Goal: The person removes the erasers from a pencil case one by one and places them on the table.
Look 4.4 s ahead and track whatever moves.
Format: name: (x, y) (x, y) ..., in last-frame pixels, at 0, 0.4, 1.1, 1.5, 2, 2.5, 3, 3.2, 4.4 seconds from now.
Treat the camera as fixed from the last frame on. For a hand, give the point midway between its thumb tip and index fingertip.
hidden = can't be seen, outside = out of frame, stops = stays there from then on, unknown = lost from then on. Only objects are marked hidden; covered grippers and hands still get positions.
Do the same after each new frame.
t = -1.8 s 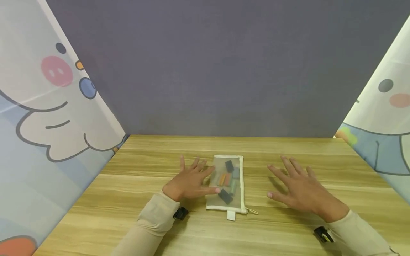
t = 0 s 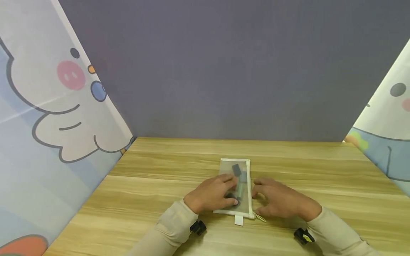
right hand: (256, 210) (255, 208) (253, 211) (255, 216) (260, 220) (258, 218) (260, 217) (259, 217) (260, 213)

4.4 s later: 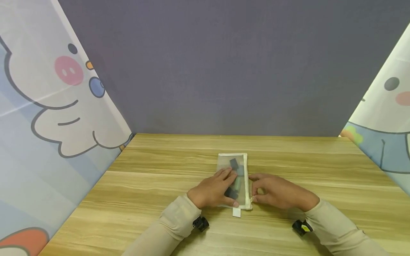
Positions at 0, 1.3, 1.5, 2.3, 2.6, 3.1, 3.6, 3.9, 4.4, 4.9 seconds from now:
right hand: (256, 204) (260, 196) (260, 195) (260, 192) (261, 189) (260, 190) (258, 187) (258, 187) (258, 184) (257, 182)

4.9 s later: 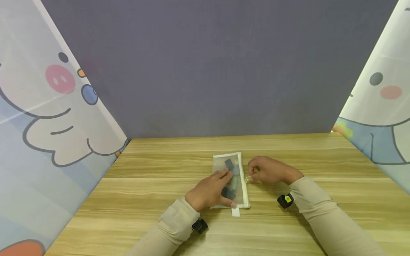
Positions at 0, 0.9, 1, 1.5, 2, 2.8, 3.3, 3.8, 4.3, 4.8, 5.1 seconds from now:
right hand: (253, 180) (252, 175) (252, 174) (251, 172) (252, 171) (251, 168) (253, 166) (255, 164) (255, 162) stops

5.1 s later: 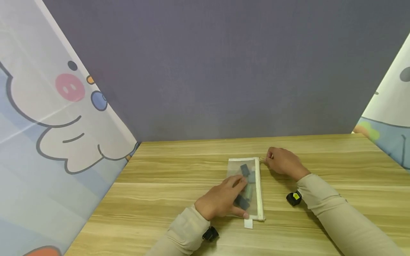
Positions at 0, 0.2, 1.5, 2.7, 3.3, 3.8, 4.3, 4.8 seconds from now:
left hand: (249, 202) (250, 201) (251, 200) (256, 191) (257, 193) (265, 197) (263, 196) (261, 185)
right hand: (268, 164) (268, 161) (271, 176) (260, 189) (260, 191) (259, 199) (259, 197) (262, 193)

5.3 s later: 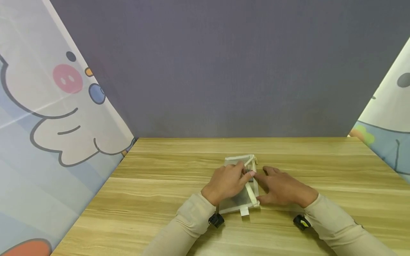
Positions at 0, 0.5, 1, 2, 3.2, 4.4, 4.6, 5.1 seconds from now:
right hand: (255, 189) (260, 190) (262, 187) (262, 185) (262, 182) (260, 187) stops

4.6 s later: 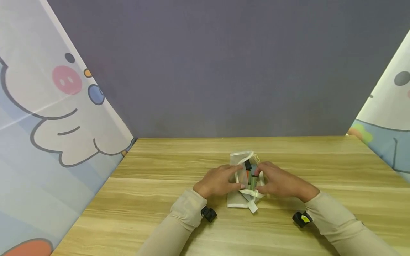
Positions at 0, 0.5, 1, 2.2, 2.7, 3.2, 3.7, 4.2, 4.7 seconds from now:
pale green eraser: (253, 183) (253, 183) (253, 183) (254, 182) (258, 177) (260, 169) (267, 160) (277, 152) (288, 148)
right hand: (257, 187) (257, 188) (256, 188) (254, 187) (256, 181) (260, 173) (268, 161) (278, 152) (289, 148)

